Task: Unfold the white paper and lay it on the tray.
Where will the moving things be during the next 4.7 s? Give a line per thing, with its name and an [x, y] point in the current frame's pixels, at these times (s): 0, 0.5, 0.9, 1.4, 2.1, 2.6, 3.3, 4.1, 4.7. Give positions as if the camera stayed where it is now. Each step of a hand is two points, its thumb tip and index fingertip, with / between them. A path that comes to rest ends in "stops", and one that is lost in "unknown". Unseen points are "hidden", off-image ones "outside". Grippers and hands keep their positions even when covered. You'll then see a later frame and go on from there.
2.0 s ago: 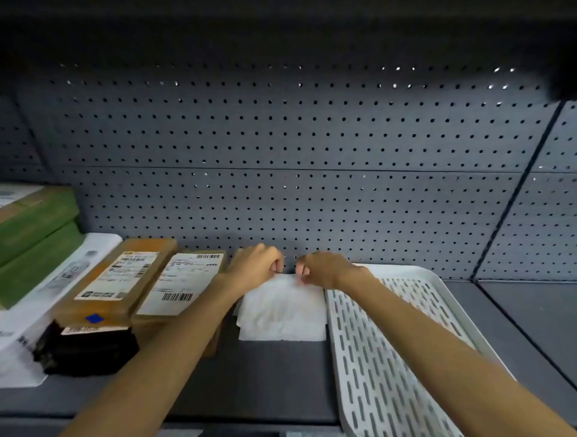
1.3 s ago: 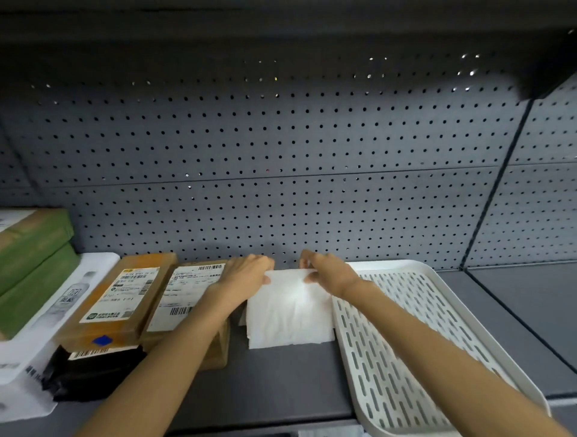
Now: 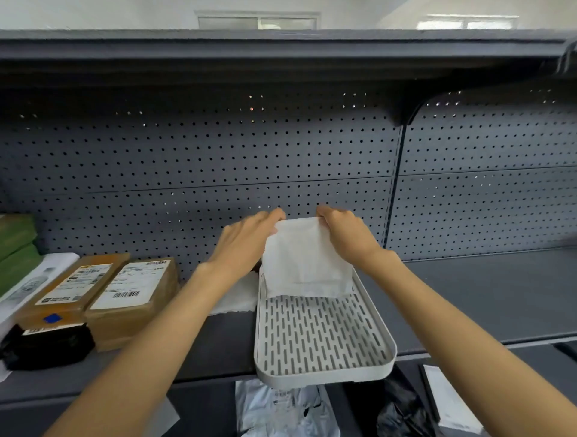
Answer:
white paper sheet: [305, 259] [360, 257] [351, 274] [342, 266] [320, 283] [339, 267] [353, 260] [378, 266] [341, 287]
left hand: [258, 231]/[279, 222] [324, 250]/[345, 231] [324, 246]/[327, 247] [304, 223]/[288, 245] [309, 233]/[282, 245] [315, 210]/[320, 207] [339, 220]/[349, 232] [286, 246]/[290, 251] [271, 190]/[269, 208]
right hand: [337, 221]/[325, 220] [372, 222]/[365, 228] [350, 236]/[347, 228] [355, 215]/[352, 223] [374, 228]/[344, 243] [349, 208]/[361, 220] [352, 185]/[378, 212] [399, 168]/[397, 192] [396, 187]/[390, 183]

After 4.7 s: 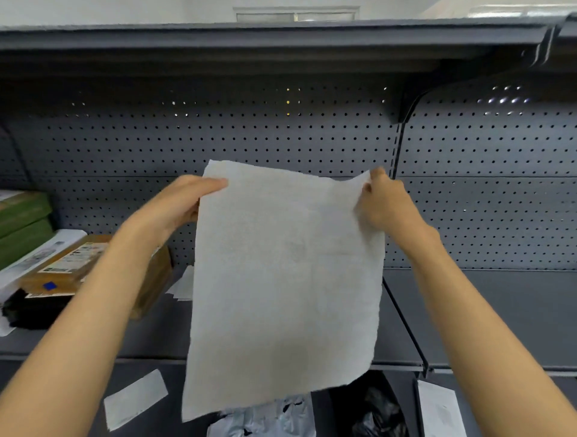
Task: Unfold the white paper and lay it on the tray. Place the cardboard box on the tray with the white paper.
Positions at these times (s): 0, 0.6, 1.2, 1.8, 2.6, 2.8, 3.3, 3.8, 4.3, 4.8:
white paper sheet: [286, 284] [282, 323] [287, 325] [287, 321] [283, 314] stops
brown cardboard box with white label: [153, 275] [153, 275] [153, 275] [153, 275] [153, 275] [153, 275] [130, 282] [139, 277] [141, 230] [131, 226]
left hand: [231, 182]/[234, 200] [249, 256]/[234, 258] [292, 291]/[291, 269] [280, 288]/[273, 269] [210, 269]/[216, 264] [164, 253]/[172, 247] [107, 255]/[110, 239] [117, 253]/[120, 228] [105, 217]/[101, 194] [94, 212]/[111, 194]
right hand: [373, 187]/[369, 183] [345, 259]/[345, 258] [299, 270]/[302, 251] [300, 284]/[308, 267] [247, 254]/[238, 252] [206, 243]/[199, 242] [131, 259]/[151, 239] [142, 254]/[160, 239] [147, 214]/[163, 196] [149, 203]/[160, 189]

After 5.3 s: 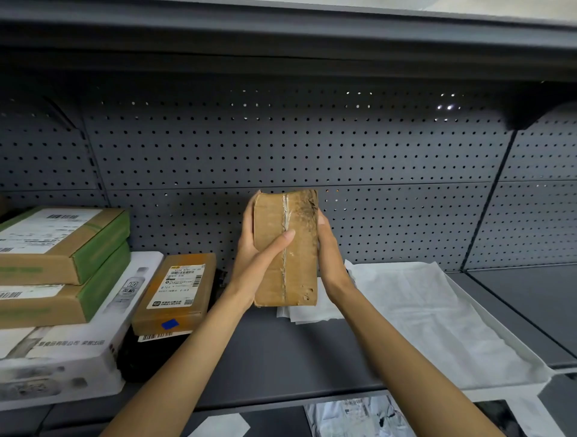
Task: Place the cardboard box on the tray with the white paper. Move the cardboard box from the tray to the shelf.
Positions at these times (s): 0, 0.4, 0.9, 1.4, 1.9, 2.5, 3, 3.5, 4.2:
brown cardboard box with white label: [286, 248] [343, 243] [438, 253] [430, 293] [423, 305] [424, 299] stops
left hand: [293, 233]/[263, 194] [361, 224]/[329, 189] [439, 220]/[409, 210] [438, 262]/[438, 271] [430, 276]/[399, 249] [340, 254]/[346, 251] [188, 255]/[193, 249] [183, 294]/[183, 271] [183, 297]/[179, 282]
right hand: [317, 210]/[301, 204] [375, 212]/[352, 210] [459, 223]/[449, 220] [437, 258]/[433, 248] [429, 273]/[421, 263] [380, 227]/[371, 241] [244, 251]/[237, 233] [189, 293]/[202, 270] [196, 301]/[206, 277]

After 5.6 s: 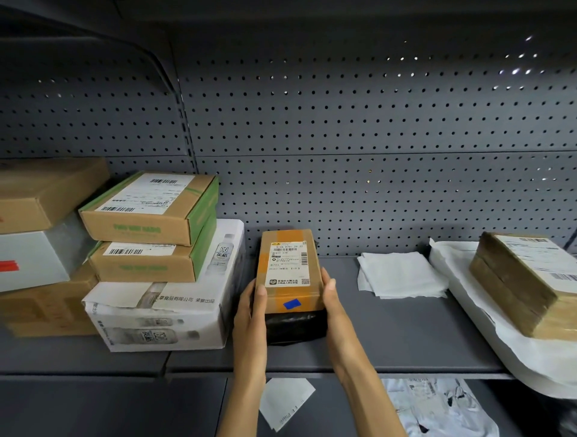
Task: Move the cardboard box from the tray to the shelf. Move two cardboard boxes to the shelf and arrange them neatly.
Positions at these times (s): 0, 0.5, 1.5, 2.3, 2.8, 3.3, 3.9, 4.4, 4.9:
orange-taped box stacked with black parcel: [289, 275] [332, 264] outside outside outside outside outside outside hidden
left hand: [262, 285]/[265, 273] [304, 273]/[305, 258] outside outside outside outside outside outside outside
right hand: [326, 279]/[308, 264] [369, 261]/[352, 249] outside outside outside outside outside outside outside

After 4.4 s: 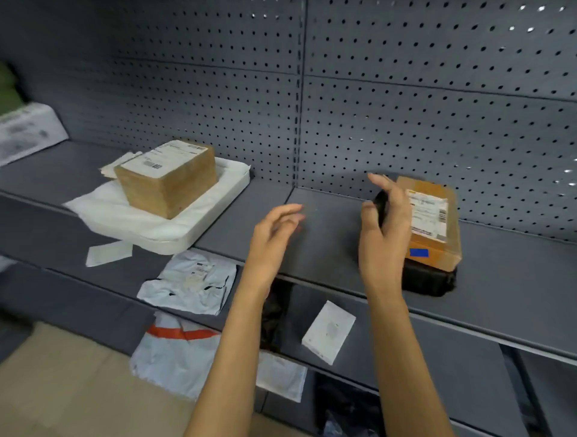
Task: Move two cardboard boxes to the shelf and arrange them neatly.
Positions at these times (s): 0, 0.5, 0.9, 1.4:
left hand: [294, 217]/[302, 208] [15, 210]/[36, 201] outside outside
right hand: [368, 206]/[367, 179] [75, 189]/[44, 186] outside outside

